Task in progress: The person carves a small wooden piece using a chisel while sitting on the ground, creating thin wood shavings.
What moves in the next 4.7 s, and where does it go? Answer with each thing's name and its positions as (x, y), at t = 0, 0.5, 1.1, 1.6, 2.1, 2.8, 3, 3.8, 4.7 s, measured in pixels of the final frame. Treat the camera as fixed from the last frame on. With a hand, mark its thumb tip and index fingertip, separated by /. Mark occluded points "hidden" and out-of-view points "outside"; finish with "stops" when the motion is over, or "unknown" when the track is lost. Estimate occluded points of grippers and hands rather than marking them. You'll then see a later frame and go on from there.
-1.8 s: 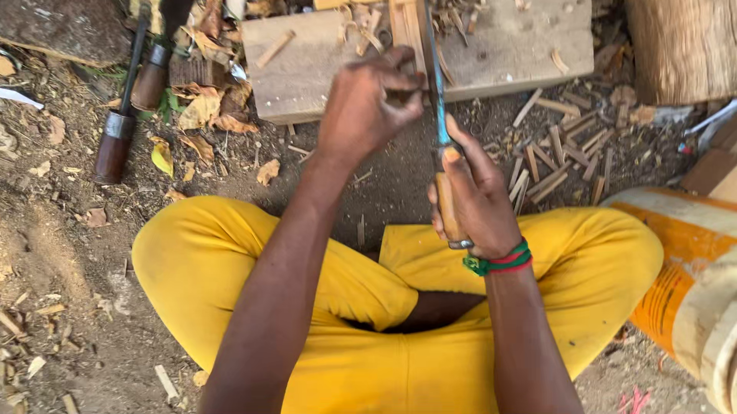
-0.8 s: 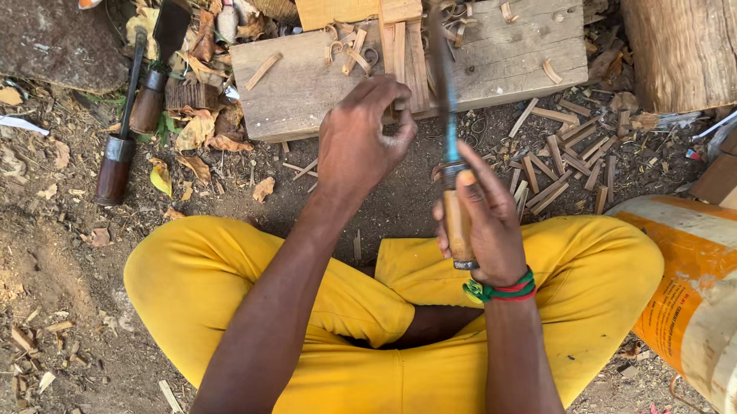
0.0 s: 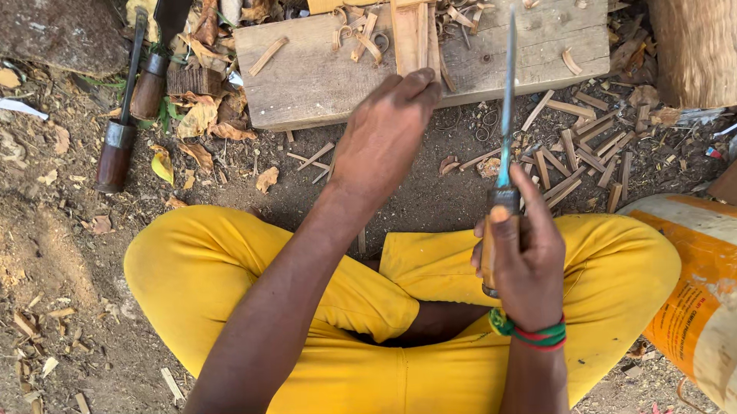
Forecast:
wide flat chisel with blue neck and wooden handle: (504, 161) (471, 203) (470, 201) (466, 198) (466, 198) (451, 202) (452, 201) (443, 206) (444, 193)
thin wooden strip: (423, 39) (414, 52) (428, 57) (412, 48) (415, 46) (415, 50) (422, 47) (415, 45) (424, 37)
left hand: (407, 120)/(429, 96) (406, 106)/(421, 88) (401, 106)/(426, 88) (408, 105)/(420, 89) (385, 110)/(422, 88) (400, 105)/(425, 85) (401, 105)/(425, 86) (405, 104)/(423, 83) (406, 101)/(428, 76)
right hand: (496, 215)/(514, 172) (462, 266)/(486, 228) (459, 263)/(482, 227) (458, 261)/(481, 226) (459, 266)/(479, 230) (453, 272)/(465, 235) (453, 270)/(466, 234) (440, 275)/(455, 241) (435, 267)/(454, 228)

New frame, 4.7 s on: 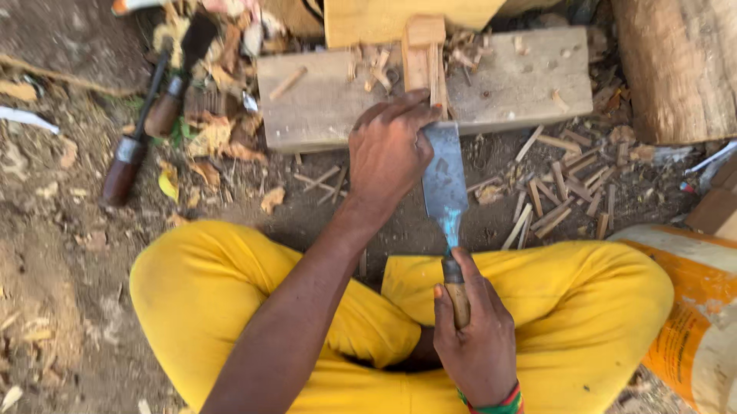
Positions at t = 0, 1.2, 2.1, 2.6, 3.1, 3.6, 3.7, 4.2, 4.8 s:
wide flat chisel with blue neck and wooden handle: (449, 219) (450, 220) (433, 189) (435, 146) (450, 162) (459, 180) (444, 173) (433, 163) (509, 176)
left hand: (411, 133)/(432, 112) (412, 135)/(431, 114) (461, 183)/(488, 187) (461, 155)/(489, 157) (413, 135)/(409, 65) (382, 105)/(390, 49) (382, 105)/(402, 63) (426, 146)/(429, 129) (400, 104)/(424, 79)
right hand: (442, 290)/(459, 252) (441, 290)/(458, 247) (419, 251)/(433, 207) (423, 194)/(430, 183) (441, 222)/(463, 176) (448, 253)/(466, 207) (437, 244)/(454, 194) (421, 233)/(438, 183) (482, 230)/(508, 186)

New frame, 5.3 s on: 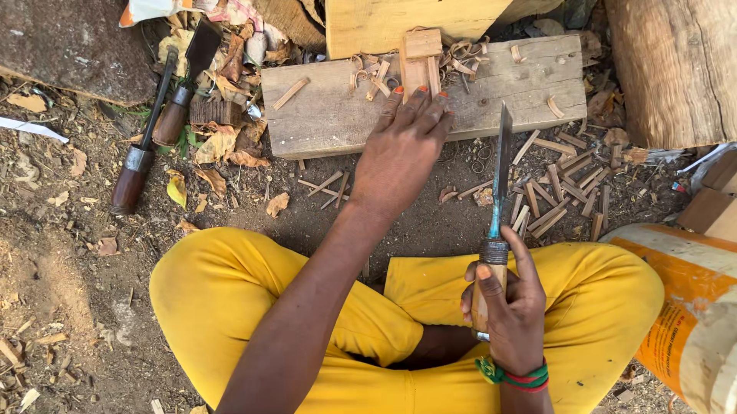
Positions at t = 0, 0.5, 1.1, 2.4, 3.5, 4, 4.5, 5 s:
wide flat chisel with blue neck and wooden handle: (497, 207) (485, 205) (481, 204) (456, 230) (442, 226) (433, 148) (490, 211) (446, 236)
thin wooden strip: (434, 80) (437, 82) (432, 81) (429, 88) (424, 98) stops
left hand: (420, 144)/(446, 115) (417, 146)/(441, 120) (423, 140)/(442, 123) (410, 145)/(429, 89) (445, 207)/(447, 181) (433, 131)/(448, 95) (381, 114)/(409, 86) (406, 131)/(430, 108)
right hand: (481, 269)/(502, 229) (470, 269)/(492, 230) (464, 268)/(486, 231) (452, 291)/(467, 256) (435, 288)/(454, 249) (423, 210)/(441, 169) (471, 266)/(490, 228) (443, 298)/(457, 263)

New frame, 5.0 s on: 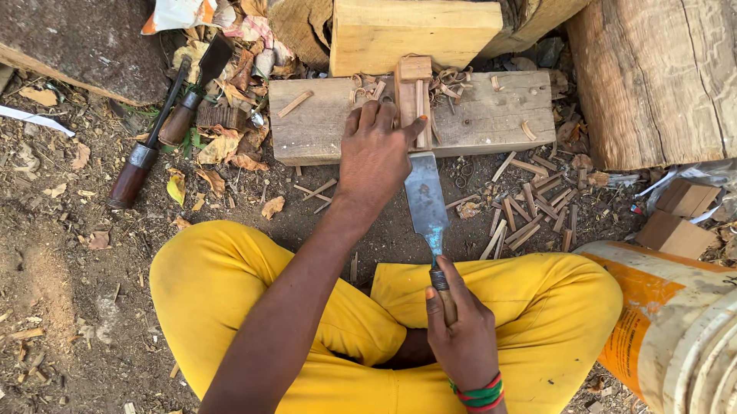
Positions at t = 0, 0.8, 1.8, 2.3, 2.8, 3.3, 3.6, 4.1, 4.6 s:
wide flat chisel with blue neck and wooden handle: (433, 233) (431, 227) (417, 175) (421, 169) (433, 195) (427, 162) (467, 198) (435, 225) (425, 179)
thin wooden strip: (420, 112) (417, 107) (417, 83) (417, 83) (417, 83) (417, 83) (417, 83) (416, 103) (413, 87)
left hand: (399, 140)/(420, 121) (394, 140)/(418, 120) (423, 153)/(421, 134) (424, 153)/(426, 151) (445, 165)/(452, 139) (378, 133)/(407, 108) (390, 117)/(408, 101) (399, 121)/(415, 106) (409, 143)/(415, 128)
right hand: (430, 289)/(442, 258) (426, 281)/(438, 248) (405, 230)/(418, 194) (414, 210)/(421, 183) (422, 245)/(435, 212) (416, 207)/(435, 171) (457, 245)/(470, 213) (430, 278)/(443, 248) (421, 233)/(430, 198)

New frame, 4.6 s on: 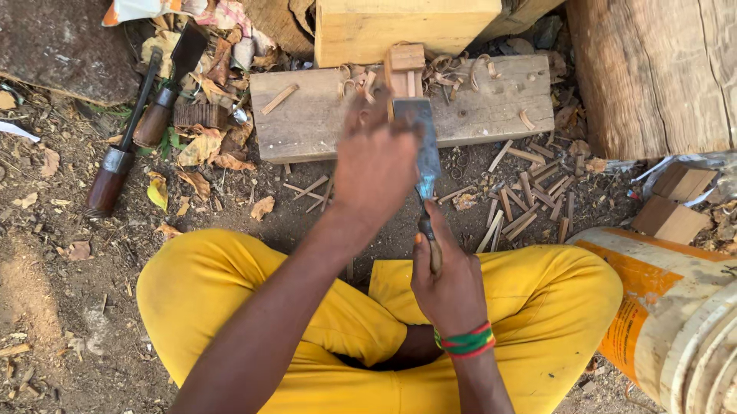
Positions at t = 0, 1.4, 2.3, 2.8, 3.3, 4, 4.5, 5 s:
wide flat chisel with blue neck and wooden handle: (425, 184) (460, 203) (437, 232) (434, 230) stops
thin wooden strip: (411, 86) (412, 104) (416, 105) (416, 100) stops
left hand: (407, 145)/(413, 129) (412, 156)/(410, 123) (385, 151)/(413, 114) (392, 147)/(411, 112) stops
right hand: (421, 241)/(430, 204) (450, 257)/(461, 226) (434, 286)/(445, 255) stops

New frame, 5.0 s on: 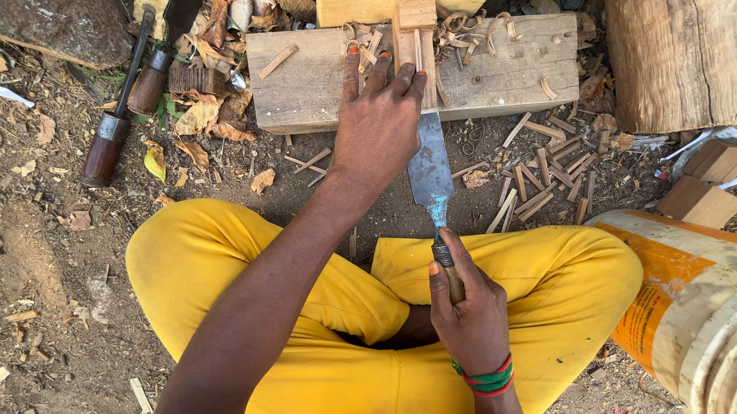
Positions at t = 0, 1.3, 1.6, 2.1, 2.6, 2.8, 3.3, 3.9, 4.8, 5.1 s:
wide flat chisel with blue neck and wooden handle: (435, 205) (487, 166) (460, 204) (440, 199) (440, 200) (440, 198) (437, 201) (437, 199) (439, 196) (427, 197)
left hand: (399, 114)/(415, 76) (373, 89)/(391, 44) (389, 98)/(420, 73) (389, 102)/(415, 72) (394, 106)/(414, 70) (394, 108)/(413, 69) (391, 107)/(413, 69) (396, 109)/(413, 69) (407, 105)/(421, 79) (476, 200)/(515, 193)
right hand: (433, 267)/(444, 231) (456, 224)/(483, 182) (451, 269)/(470, 231) (434, 263)/(450, 228) (433, 263)/(447, 230) (433, 263)/(447, 228) (430, 264)/(445, 231) (431, 261)/(446, 228) (433, 255)/(445, 221) (419, 251)/(432, 223)

